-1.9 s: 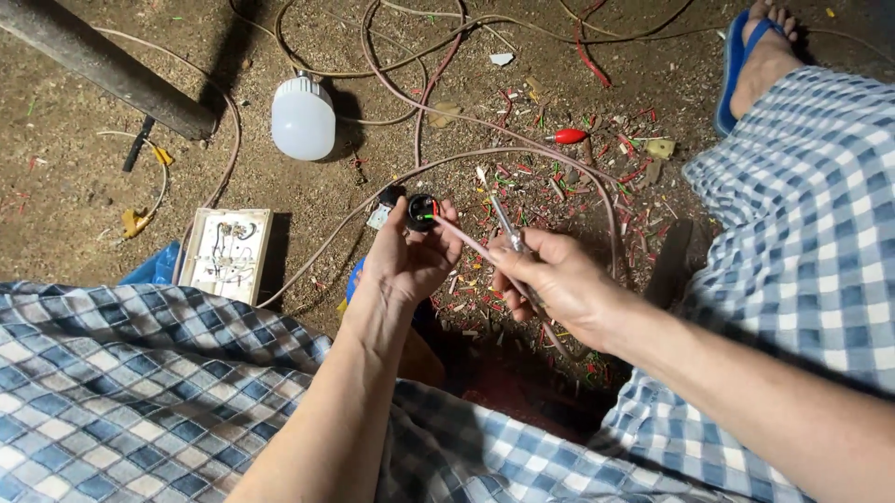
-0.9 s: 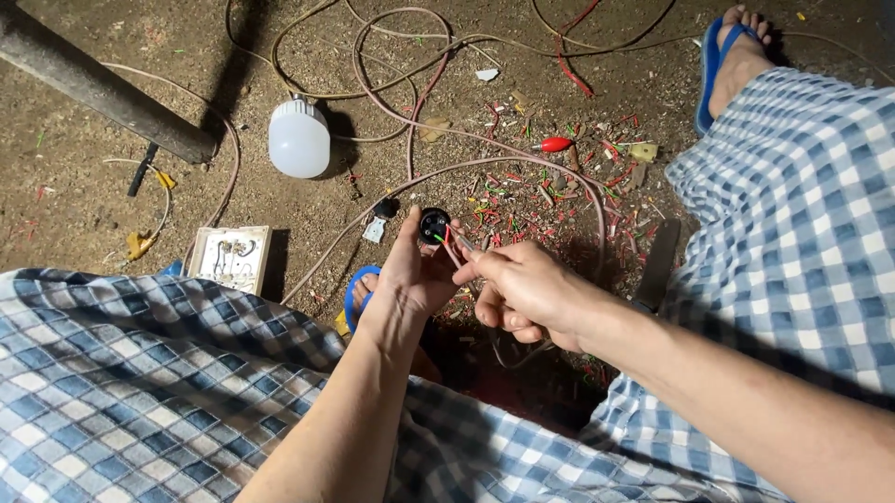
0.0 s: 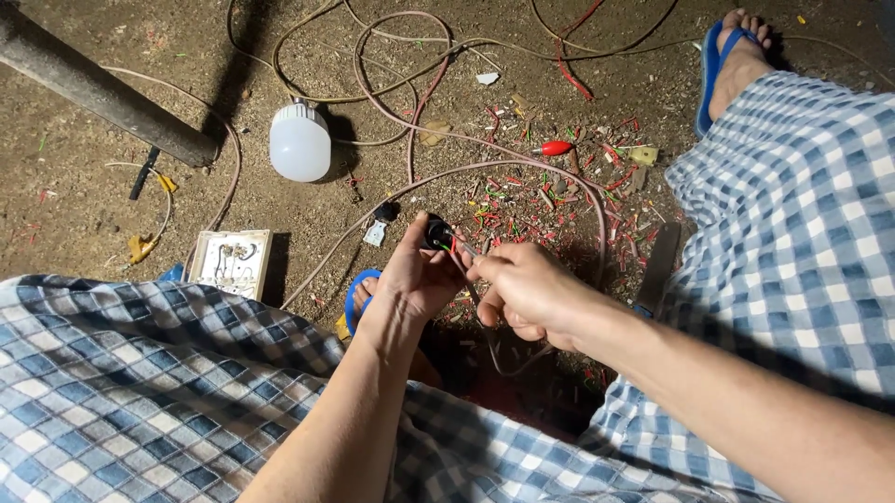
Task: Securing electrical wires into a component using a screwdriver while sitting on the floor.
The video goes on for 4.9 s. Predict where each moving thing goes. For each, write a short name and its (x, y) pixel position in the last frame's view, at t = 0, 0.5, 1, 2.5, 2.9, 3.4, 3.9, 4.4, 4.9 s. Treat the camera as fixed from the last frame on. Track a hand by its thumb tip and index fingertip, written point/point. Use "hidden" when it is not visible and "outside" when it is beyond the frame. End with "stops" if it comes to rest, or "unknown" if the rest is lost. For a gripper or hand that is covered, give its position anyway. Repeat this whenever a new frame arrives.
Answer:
clear tester screwdriver: (468, 253) (480, 262) (475, 247) (490, 264) (477, 258) (487, 261) (473, 254) (481, 263) (468, 248)
pink electrical cable: (482, 321) (481, 313) (482, 309) (479, 310) (476, 310) (479, 311) (482, 320) (479, 310) (474, 306)
left hand: (419, 214)/(445, 236) (421, 211)/(442, 234) (416, 209)/(440, 229) (418, 215)/(437, 238) (419, 216)/(436, 240) (419, 219)/(434, 243) (418, 216)/(432, 238) (417, 217)/(429, 240) (411, 217)/(423, 237)
right hand: (482, 260)/(479, 274) (488, 248)/(470, 277) (486, 243)/(480, 250) (471, 244)/(472, 265) (482, 255)/(480, 275) (474, 245)/(480, 265) (479, 251)/(474, 259) (473, 253)/(477, 270) (478, 248)/(476, 242)

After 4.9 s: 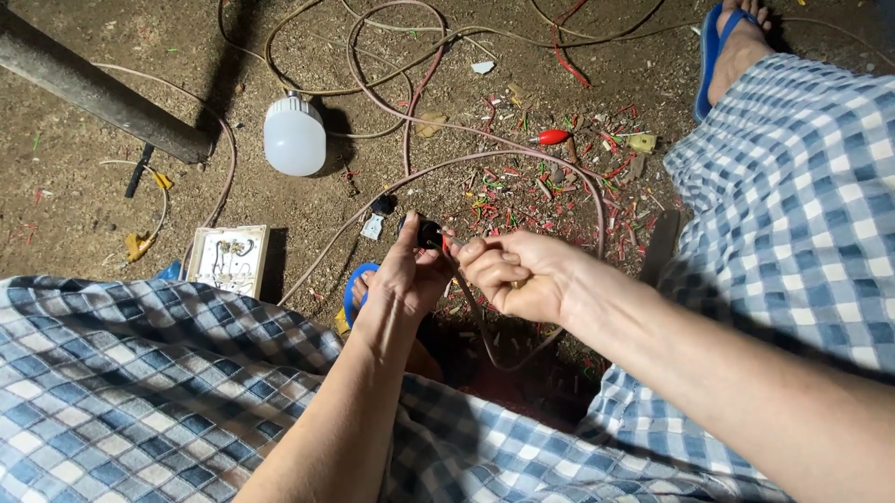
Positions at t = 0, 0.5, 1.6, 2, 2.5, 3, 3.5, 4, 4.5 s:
pink electrical cable: (473, 305) (486, 335) (471, 311) (475, 312) (475, 314) (473, 312) stops
right hand: (476, 247)/(473, 241) (469, 248)/(467, 250) (490, 247)/(490, 219) (502, 239)/(490, 231) (505, 237)/(490, 226) (505, 242)/(491, 227) (503, 253)/(495, 244) (494, 264)/(486, 253) (496, 272)/(493, 242)

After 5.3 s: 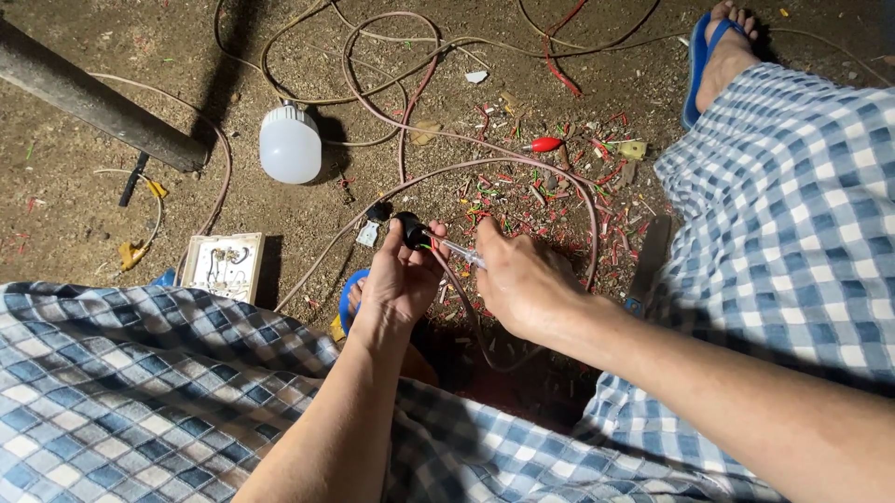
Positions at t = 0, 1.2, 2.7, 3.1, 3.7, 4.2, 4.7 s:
black bulb socket: (411, 231) (406, 208) (446, 207) stops
clear tester screwdriver: (466, 254) (465, 256) hidden (496, 196) (483, 197) (478, 198) (474, 200)
pink electrical cable: (467, 306) (463, 291) (488, 303) stops
left hand: (391, 221)/(415, 228) (386, 206)/(413, 207) (428, 201)/(441, 206) (427, 197)/(448, 209) (418, 200)/(443, 214) (424, 201)/(444, 210) (427, 203)/(449, 215)
right hand: (488, 271)/(484, 242) (484, 272)/(474, 273) (474, 221)/(464, 229) (467, 223)/(475, 227) (466, 220)/(477, 218) (474, 219)/(459, 234) (466, 229)/(476, 226)

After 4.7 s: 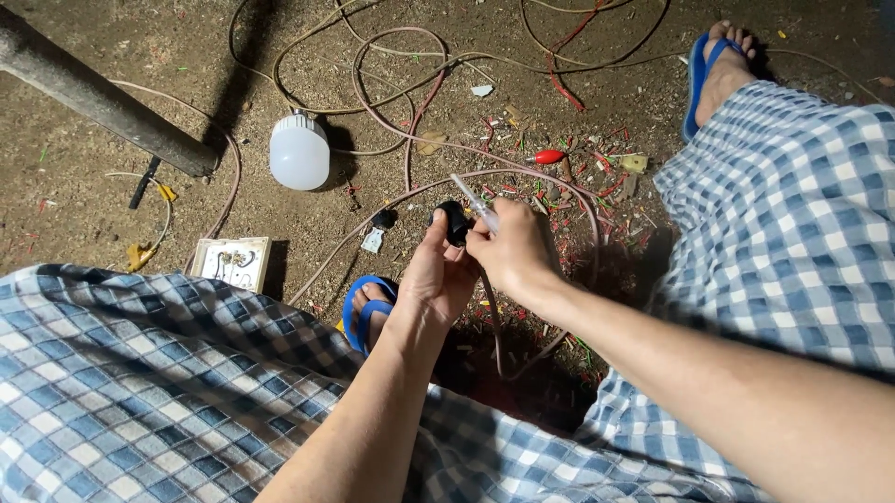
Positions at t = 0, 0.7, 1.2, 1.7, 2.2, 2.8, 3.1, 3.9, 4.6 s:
black bulb socket: (453, 221) (447, 218) (442, 212) (425, 215) (427, 218) (425, 218) (424, 221) (426, 225) (466, 217)
clear tester screwdriver: (480, 207) (481, 199) (477, 212) (475, 285) (476, 273) (463, 257) (450, 254) (469, 258) (510, 236)
pink electrical cable: (492, 306) (495, 302) (496, 318) (457, 263) (461, 268) (458, 246) (457, 251) (474, 299) (483, 301)
left hand: (433, 209)/(454, 222) (427, 209)/(448, 218) (418, 207)/(444, 218) (403, 207)/(434, 215) (405, 207)/(439, 213) (407, 210)/(435, 215) (403, 215)/(427, 224) (405, 217)/(426, 226) (447, 199)/(472, 229)
right hand: (471, 235)/(481, 232) (473, 241)/(481, 230) (469, 230)/(470, 229) (474, 267)/(448, 302) (475, 249)/(490, 279) (476, 250)/(496, 266) (459, 267)/(448, 299) (497, 271)/(499, 237) (471, 201)/(486, 235)

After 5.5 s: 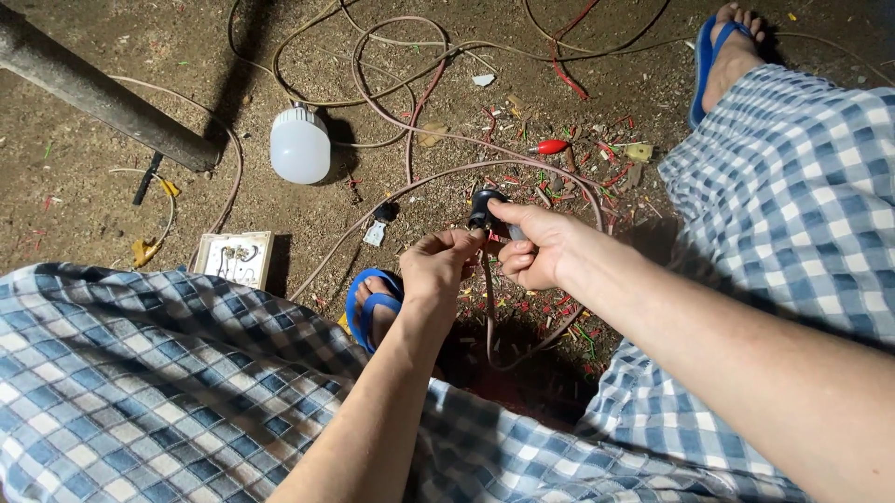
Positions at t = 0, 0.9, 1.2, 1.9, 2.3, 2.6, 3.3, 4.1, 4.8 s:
black bulb socket: (485, 208) (485, 218) (485, 218) (485, 220) (485, 221) (486, 223) stops
clear tester screwdriver: (515, 233) (509, 245) (507, 245) (508, 247) stops
pink electrical cable: (489, 296) (480, 303) (477, 303) (476, 307) (475, 308) (475, 310) (475, 310) (475, 309) (476, 330)
left hand: (481, 231)/(470, 242) (462, 239)/(461, 246) (467, 244)/(464, 246) (468, 245)/(461, 243) (460, 241)/(458, 251) stops
right hand: (489, 200)/(504, 227) (490, 212)/(501, 237) (492, 212)/(502, 237) (493, 213)/(502, 237) (490, 213)/(497, 237) (495, 214)/(500, 239) (494, 216)/(499, 241) stops

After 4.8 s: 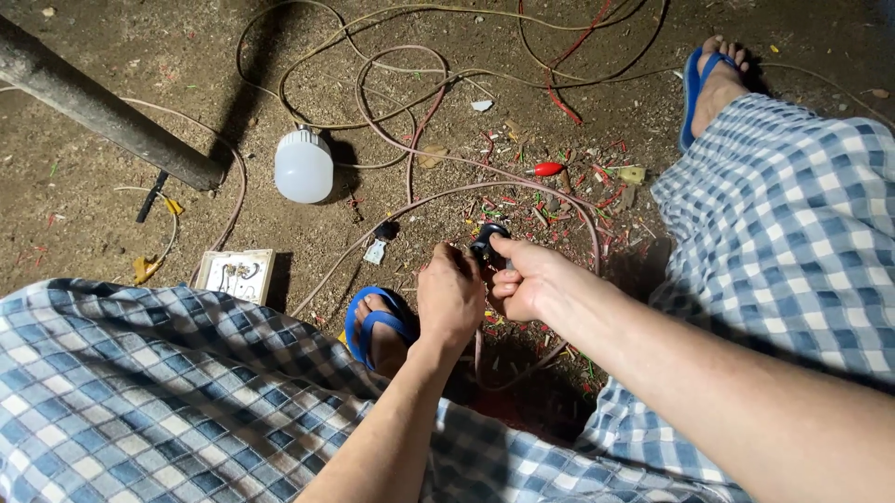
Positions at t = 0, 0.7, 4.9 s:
black bulb socket: (489, 242) (492, 246) (513, 195)
pink electrical cable: (478, 341) (483, 334) (497, 285)
left hand: (466, 251)/(465, 263) (472, 255)/(468, 277) (321, 111)/(330, 92)
right hand: (497, 234)/(497, 255) (497, 240)/(498, 253) (519, 184)/(514, 209)

